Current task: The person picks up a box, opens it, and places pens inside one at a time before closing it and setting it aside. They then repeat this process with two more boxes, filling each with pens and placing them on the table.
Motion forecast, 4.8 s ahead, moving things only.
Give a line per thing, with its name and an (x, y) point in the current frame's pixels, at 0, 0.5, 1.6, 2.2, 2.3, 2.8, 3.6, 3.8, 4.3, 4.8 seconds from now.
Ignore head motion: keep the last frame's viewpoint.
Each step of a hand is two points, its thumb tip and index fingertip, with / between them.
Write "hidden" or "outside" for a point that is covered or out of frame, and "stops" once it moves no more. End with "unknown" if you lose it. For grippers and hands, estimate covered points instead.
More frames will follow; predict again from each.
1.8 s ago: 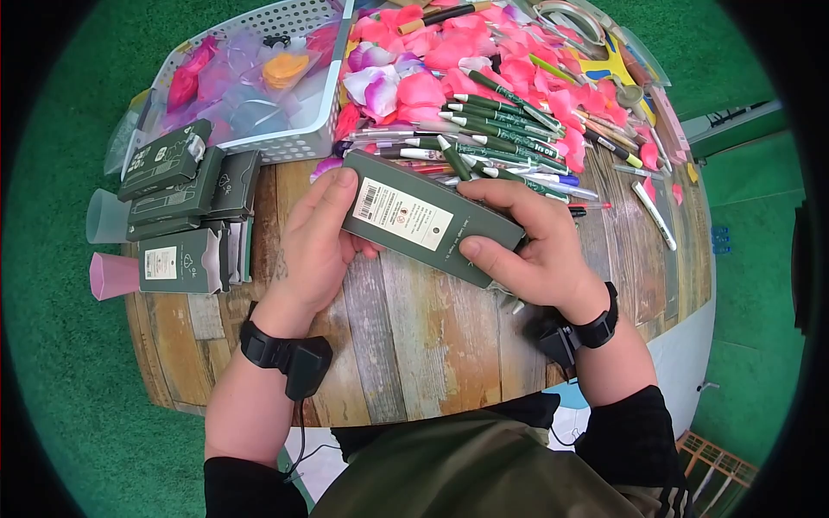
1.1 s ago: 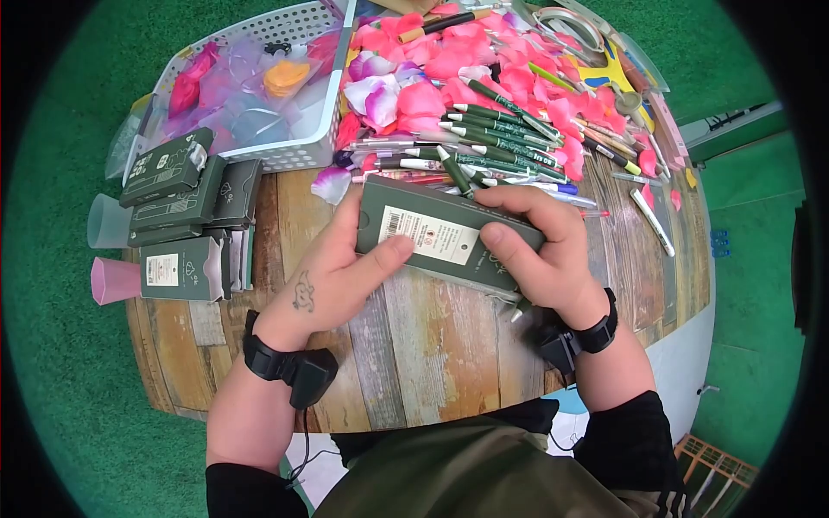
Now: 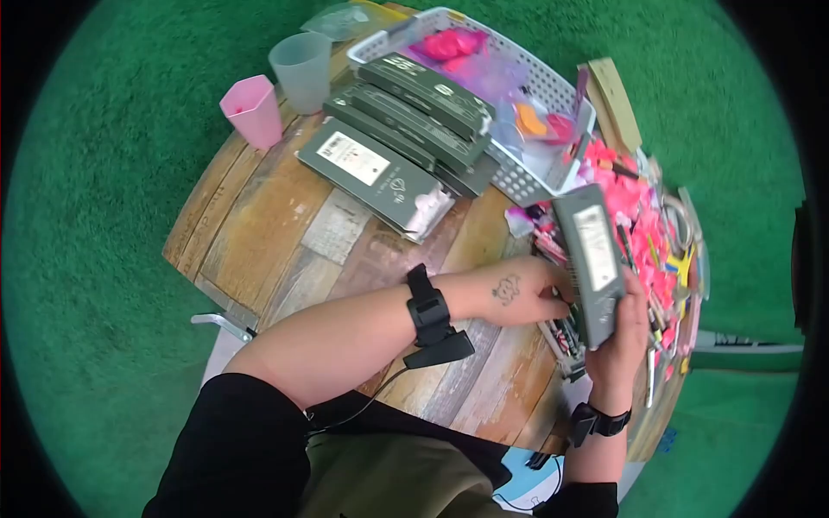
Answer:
dark green pen box with white label: (591, 263) (390, 159) (372, 179) stops
left hand: (566, 312)/(570, 297) (556, 309)/(564, 293) (564, 295)/(565, 284) (567, 293)/(567, 289) (568, 292)/(568, 290) (567, 306)/(548, 306) (537, 298)/(524, 280) (519, 294)/(502, 273) (521, 325)/(486, 296) (536, 312)/(501, 319)
right hand: (629, 299)/(617, 265) (434, 170)/(440, 131) (574, 391)/(573, 389) (563, 416)/(563, 412) (563, 422)/(564, 417) (570, 418)/(567, 436) (560, 489)/(565, 504) (572, 489)/(576, 503) (606, 477)/(629, 480) (611, 408)/(608, 404)

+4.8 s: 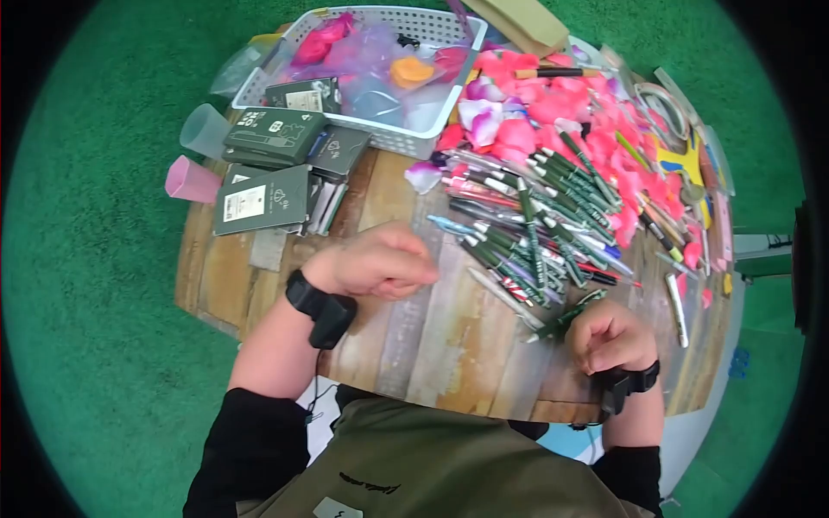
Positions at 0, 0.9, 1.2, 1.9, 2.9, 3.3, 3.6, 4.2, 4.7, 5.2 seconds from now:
dark green pen box with white label: (262, 201) (262, 201) (262, 201) (261, 200) (505, 276) (503, 285) (505, 285) (496, 221) (502, 218) (492, 222)
left hand: (432, 269)/(390, 286) (436, 322)/(426, 299) (449, 326)/(445, 319) (237, 250)/(226, 183) (464, 290)/(514, 238) (468, 291)/(505, 242) (472, 290)/(508, 248) (467, 247)/(497, 190) (480, 257)/(507, 186) (458, 244)/(489, 182)
right hand: (584, 370)/(587, 363) (626, 333)/(579, 337) (642, 314)/(595, 320) (677, 244)/(655, 247) (557, 321)/(568, 261) (561, 317)/(568, 264) (568, 309)/(582, 289) (561, 273)/(575, 223) (565, 284)/(585, 208) (561, 276)/(561, 208)

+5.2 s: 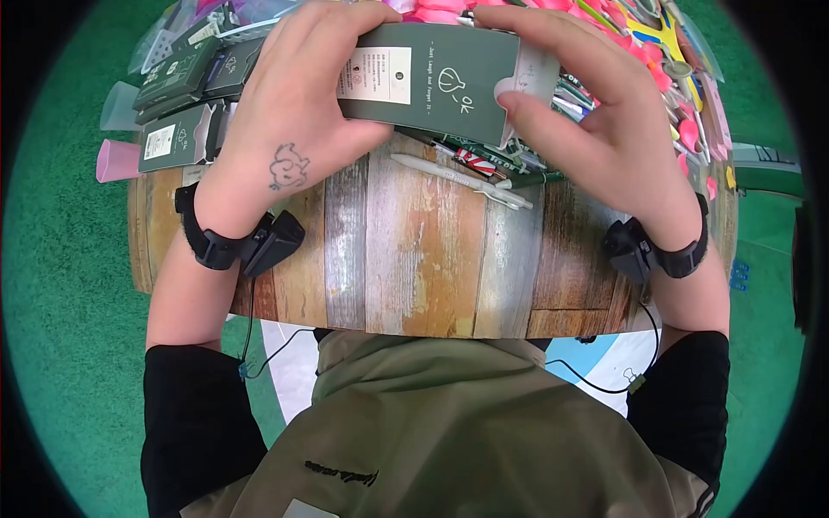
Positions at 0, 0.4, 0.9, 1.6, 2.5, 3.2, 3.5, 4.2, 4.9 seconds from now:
dark green pen box with white label: (414, 78) (418, 89) (377, 124) (366, 125) (386, 154) (363, 123) (360, 118) (390, 152) (396, 172)
dark green pen with white tip: (538, 179) (538, 179) (538, 179) (558, 182) (463, 204) hidden hidden hidden hidden
dark green pen with white tip: hidden hidden (531, 93) (531, 93) (531, 93) (538, 98) (582, 76) (503, 181) (472, 203)
left hand: (373, 112)/(387, 19) (386, 124)/(398, 29) (345, 151)/(353, 73) (332, 152)/(338, 81) (366, 174)/(372, 94) (356, 149)/(345, 74) (347, 145)/(340, 71) (364, 173)/(375, 95) (376, 189)/(390, 109)
right hand: (523, 117)/(490, 15) (493, 154)/(477, 19) (602, 186)/(599, 144) (604, 209)/(611, 182) (489, 210)/(472, 180) (570, 128)/(573, 104) (579, 138)/(578, 112) (511, 203)/(510, 165) (495, 201)/(503, 196)

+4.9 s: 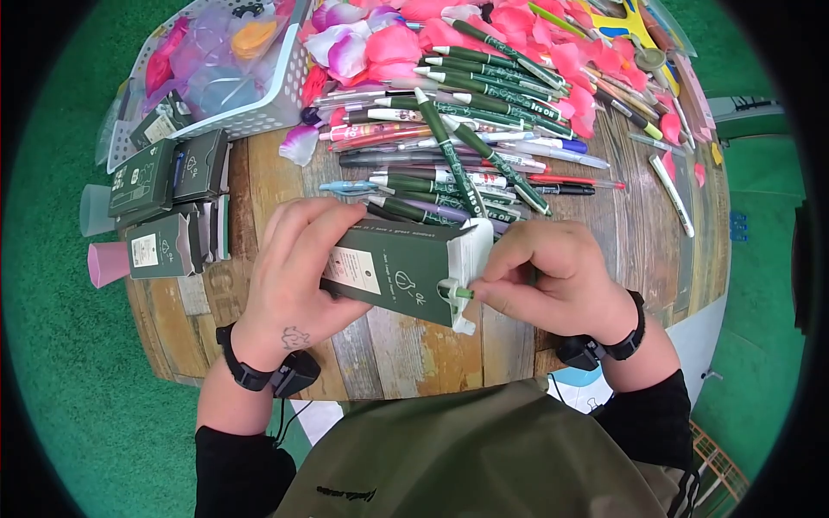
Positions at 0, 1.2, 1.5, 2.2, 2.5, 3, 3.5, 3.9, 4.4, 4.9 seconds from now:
dark green pen box with white label: (382, 268) (345, 225) (370, 245) (376, 252) (339, 218) (342, 218) (342, 217) (355, 231) (384, 260) (408, 280)
dark green pen with white tip: (501, 167) (502, 210) (480, 244) (447, 247) hidden hidden hidden hidden hidden hidden
dark green pen with white tip: (451, 155) (451, 155) (451, 155) (451, 155) (451, 155) (467, 181) (488, 188) (481, 201) (474, 236) hidden
left hand: (367, 279)/(362, 207) (331, 249)/(316, 177) (351, 266)/(342, 193) (355, 271)/(351, 198) (329, 246)/(304, 174) (333, 248)/(310, 175) (332, 248)/(309, 175) (336, 256)/(324, 182) (358, 276)/(359, 203) (374, 292)/(386, 225)
right hand: (484, 286)/(491, 281) (546, 228)/(540, 197) (512, 268)/(500, 227) (532, 232)/(524, 222) (501, 247)/(498, 223) (523, 200)/(524, 183) (594, 183)/(582, 169) (574, 195)/(577, 187) (509, 251)/(505, 232) (484, 279)/(468, 220)

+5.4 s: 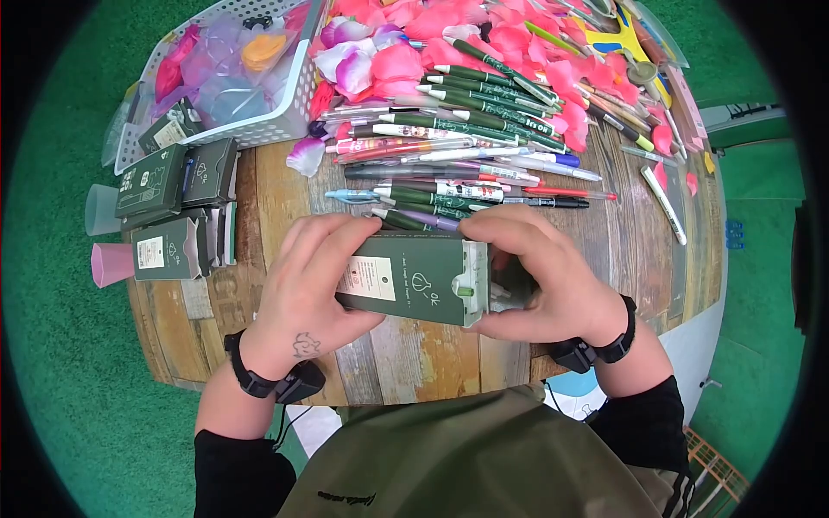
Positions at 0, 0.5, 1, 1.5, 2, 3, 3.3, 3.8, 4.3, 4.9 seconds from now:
dark green pen box with white label: (398, 276) (405, 284) (450, 258) (449, 280) (463, 279) (544, 241) (734, 220) (710, 237) stops
left hand: (369, 295)/(377, 223) (416, 322)/(418, 238) (479, 297)/(491, 194) (473, 316)/(484, 224) (483, 318)/(487, 216) (488, 338)/(477, 227) (473, 314)/(483, 248) (435, 309)/(444, 281) (155, 299)/(142, 246) (159, 293)/(143, 256)
right hand: (475, 317)/(461, 225) (458, 333)/(441, 247) (505, 280)/(511, 192) (507, 274)/(510, 238) (491, 287)/(501, 263) (616, 247)/(609, 207) (741, 268)/(745, 252) (729, 258)/(730, 251) (726, 237)/(724, 221) (710, 282)/(710, 269)

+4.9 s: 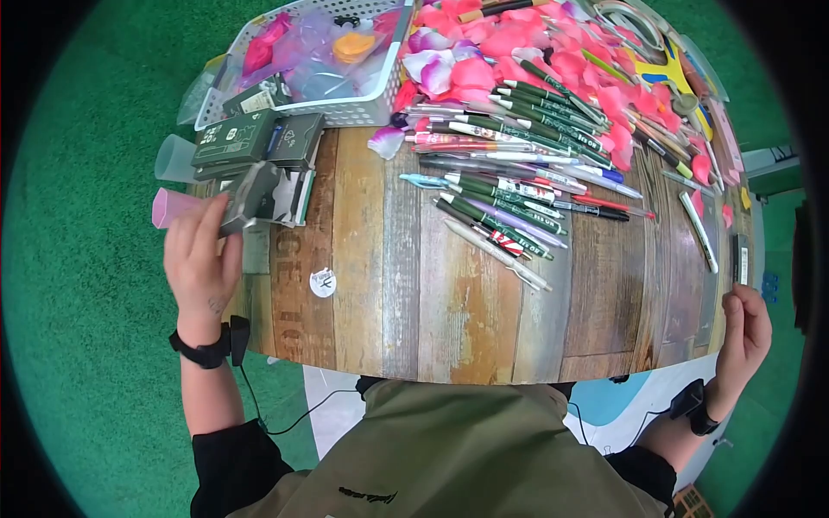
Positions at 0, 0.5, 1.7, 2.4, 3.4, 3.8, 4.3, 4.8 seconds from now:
dark green pen box with white label: (249, 198) (502, 239) (455, 250) (456, 248) (450, 241) (446, 239) (435, 227) (424, 215)
dark green pen with white tip: (503, 198) (503, 198) (503, 198) (503, 198) (503, 198) (503, 198) (502, 206) (526, 211)
left hand: (226, 234)/(222, 195) (461, 271)/(502, 235) (429, 265)/(450, 196) (430, 261)/(446, 196) (428, 261)/(442, 187) (427, 254)/(436, 181) unknown
right hand: (735, 303)/(735, 291) (544, 259)/(521, 200) (499, 273)/(496, 244) (487, 292)/(491, 205) (487, 289)/(499, 209) (539, 226)/(541, 192) (538, 235)/(542, 211) (539, 224)/(540, 202)

